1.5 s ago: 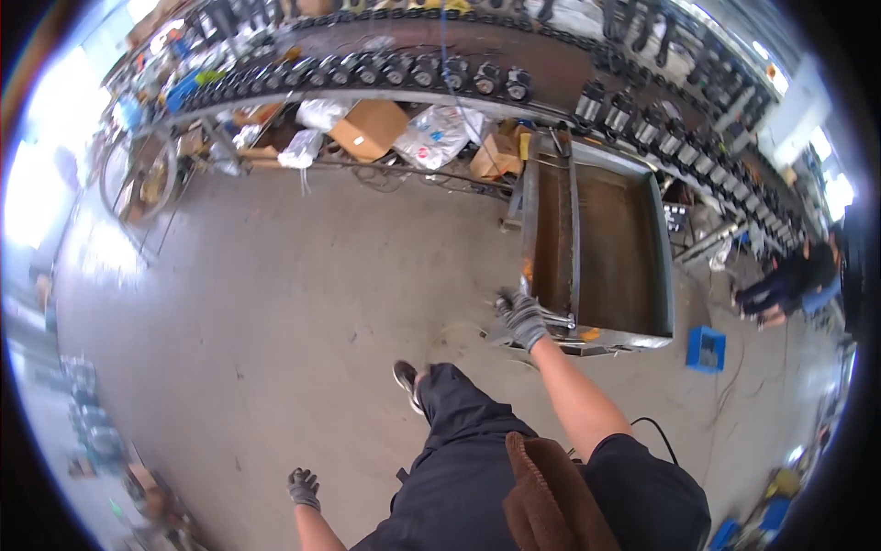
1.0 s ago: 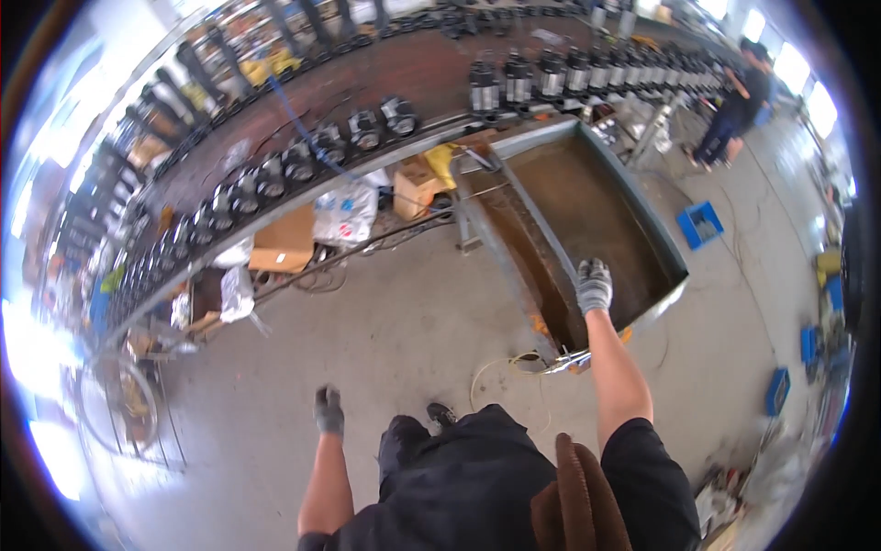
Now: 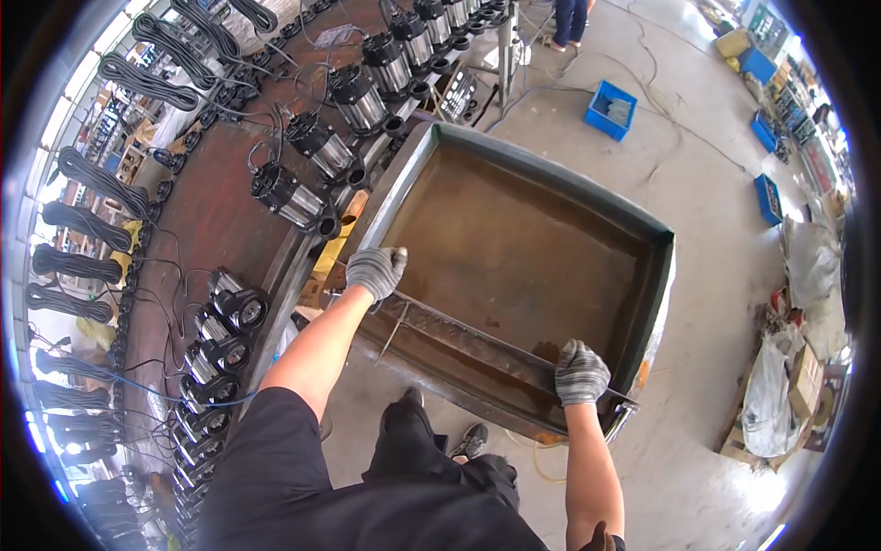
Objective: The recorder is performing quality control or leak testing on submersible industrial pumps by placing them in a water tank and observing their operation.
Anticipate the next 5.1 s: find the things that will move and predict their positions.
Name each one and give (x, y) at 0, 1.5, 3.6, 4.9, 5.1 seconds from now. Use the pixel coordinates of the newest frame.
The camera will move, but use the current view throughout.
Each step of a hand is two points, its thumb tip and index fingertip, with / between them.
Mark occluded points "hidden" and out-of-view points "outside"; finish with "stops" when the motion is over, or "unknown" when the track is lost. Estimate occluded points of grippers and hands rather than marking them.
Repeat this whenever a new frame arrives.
rusty metal water tank cart: (509, 275) (549, 202) stops
black and silver submersible pump: (289, 197) (289, 197) (483, 235) (467, 229) (465, 228)
left hand: (406, 247)/(395, 260) (472, 162)/(458, 177) (427, 204)/(429, 213) (448, 224)/(448, 201) (447, 226)/(448, 205)
right hand: (571, 341)/(574, 351) (627, 245)/(627, 261) (523, 223)/(541, 224) (555, 289)/(558, 281) (544, 280)/(547, 269)

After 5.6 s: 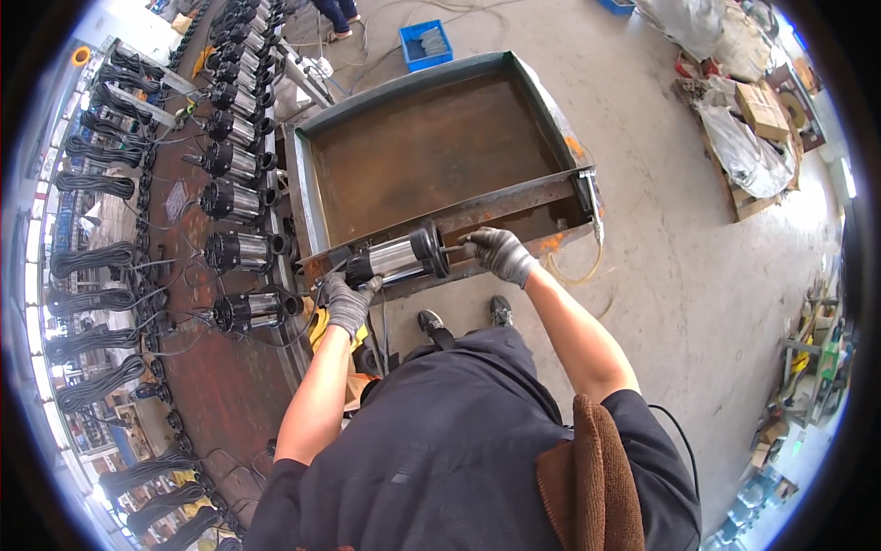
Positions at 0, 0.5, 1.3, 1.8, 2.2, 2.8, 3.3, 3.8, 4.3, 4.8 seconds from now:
metal air inflator with yellow hose: (593, 201) (593, 201) (593, 201) (593, 201) (593, 201) (593, 201) (593, 201) (593, 201) (593, 201) (567, 175)
right hand: (464, 246)/(459, 236) (464, 222)/(467, 246) (464, 221)/(473, 251) (470, 234)/(463, 237) (475, 251)/(463, 234) (483, 249)/(466, 234) (473, 247)/(471, 227) (469, 249)/(471, 238) (577, 215)/(597, 202) (559, 165)/(566, 160)

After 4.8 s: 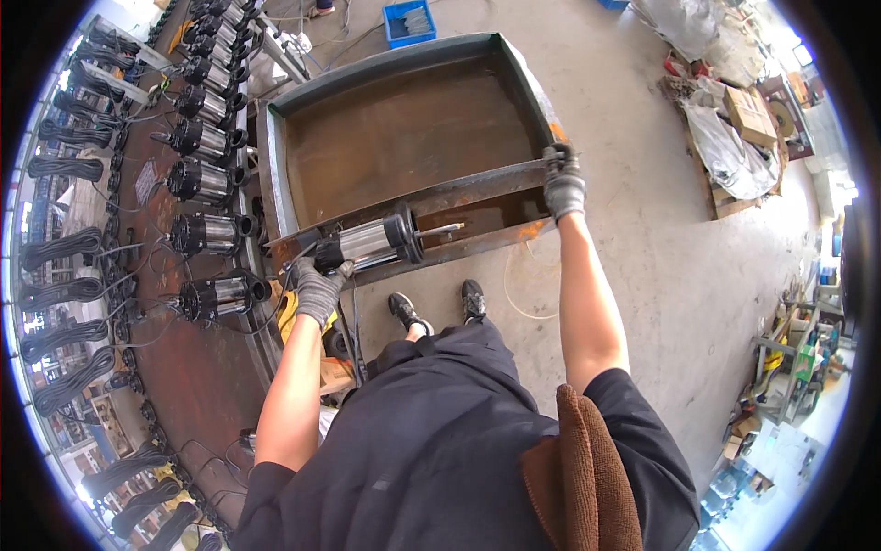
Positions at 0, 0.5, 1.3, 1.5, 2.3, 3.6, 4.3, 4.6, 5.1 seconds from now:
metal air inflator with yellow hose: (555, 165) (479, 249) (501, 253) (574, 203) (563, 189) stops
left hand: (354, 263)/(327, 247) (354, 264)/(335, 248) (350, 265)/(323, 252) (331, 273)/(320, 264) (284, 247)/(286, 245) (324, 271)/(320, 253) (320, 274)/(317, 255) (312, 274)/(312, 253) (307, 267)/(315, 256)
right hand: (546, 154)/(554, 150) (475, 212)/(468, 218) (484, 210)/(486, 209) (566, 178)/(563, 168) (419, 186)/(423, 184) (403, 194)/(410, 201) (403, 197)/(410, 201) (394, 199)/(398, 207) (393, 199)/(397, 207)

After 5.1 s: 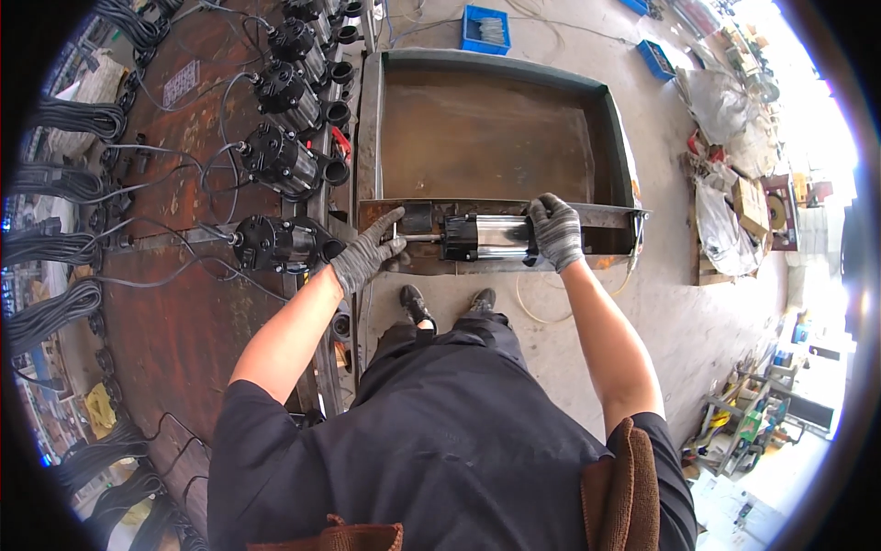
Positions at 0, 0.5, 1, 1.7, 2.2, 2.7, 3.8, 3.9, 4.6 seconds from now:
metal air inflator with yellow hose: (639, 234) (639, 234) (639, 234) (632, 231) (480, 284) (374, 261) (380, 262) (484, 244) (629, 240)
left hand: (403, 239)/(410, 230) (396, 238)/(401, 230) (403, 255)/(406, 245) (395, 254)/(381, 227) (454, 221)/(458, 220) (360, 221)/(368, 234) (366, 220)/(378, 232) (454, 193)/(467, 204) (533, 256)/(531, 258)
right hand: (533, 201)/(530, 209) (535, 200)/(533, 204) (536, 202)/(536, 213) (626, 239)/(621, 242) (472, 291)/(463, 263) (513, 228)/(518, 214) (518, 234)/(520, 223) (504, 286)/(504, 253) (625, 258)/(621, 259)

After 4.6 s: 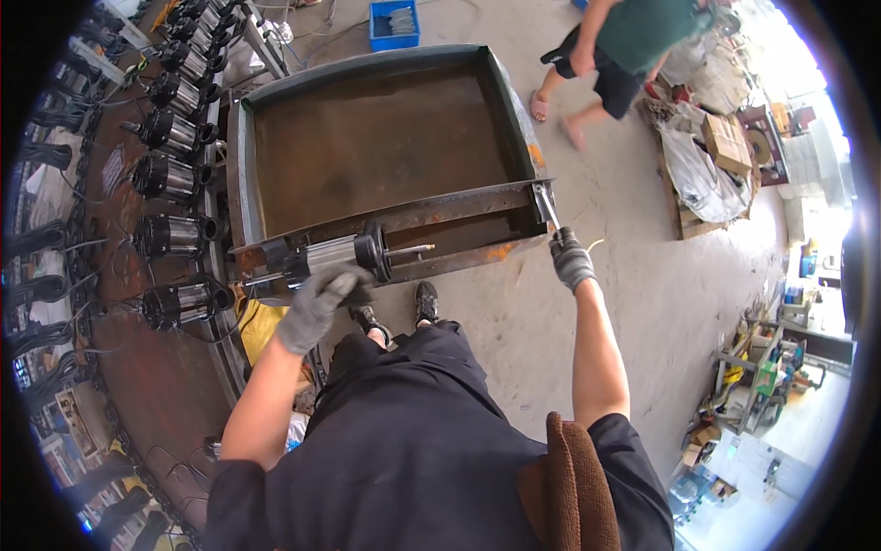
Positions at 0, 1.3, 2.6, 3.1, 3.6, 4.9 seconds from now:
black and silver submersible pump: (333, 258) (371, 157) (353, 180) (353, 180) (353, 180) (376, 176)
thin metal air fitting tube: (412, 251) (412, 251) (412, 251) (412, 251) (412, 251) (418, 163)
left hand: (339, 285)/(354, 283) (260, 242)/(253, 249) (275, 219)/(269, 230) (271, 218)/(266, 226) (270, 219)/(264, 225) (382, 171)/(376, 173)
right hand: (548, 231)/(547, 233) (419, 136)/(423, 132) (407, 164)/(403, 153) (485, 152)/(491, 154) (482, 153)/(490, 157) (477, 152)/(481, 159)

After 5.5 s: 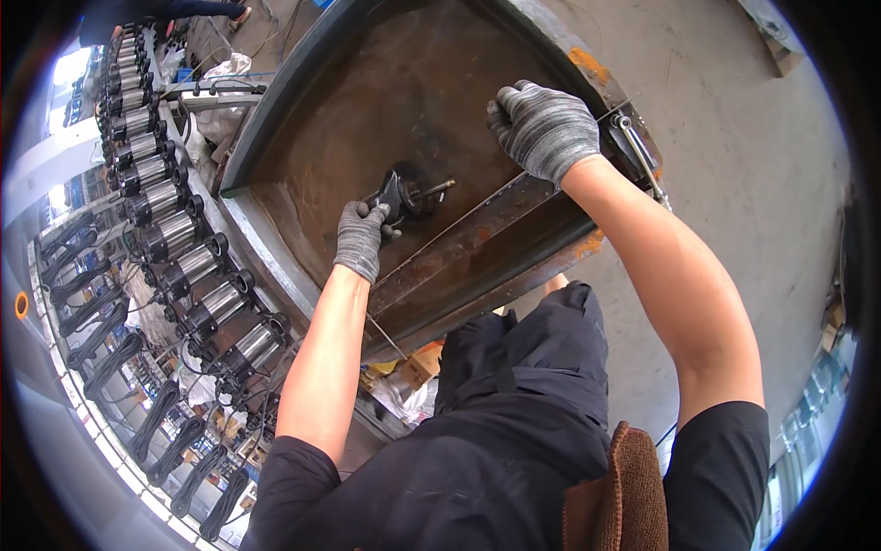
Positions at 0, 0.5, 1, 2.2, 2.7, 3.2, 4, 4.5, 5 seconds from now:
black and silver submersible pump: (407, 193) (407, 196) (408, 200) (382, 341) (409, 327) (419, 309) (418, 312) (416, 313) (411, 321)
thin metal air fitting tube: (436, 189) (435, 191) (440, 197) (482, 255) (516, 243) (517, 243) (533, 236) (523, 239) (522, 251)
left hand: (386, 204)/(371, 208) (384, 211)/(370, 213) (390, 210)/(376, 214) (433, 322)/(413, 333) (330, 351)/(332, 347) (352, 323)/(361, 327) (352, 343)/(349, 332) (354, 350)/(353, 338) (343, 341)/(350, 334)
right hand: (501, 106)/(516, 110) (502, 108)/(516, 109) (503, 109)/(516, 109) (474, 274)/(471, 272) (497, 245)/(517, 264) (504, 266)/(500, 253) (524, 273)/(524, 265) (504, 267)/(520, 266) (501, 272)/(490, 251)

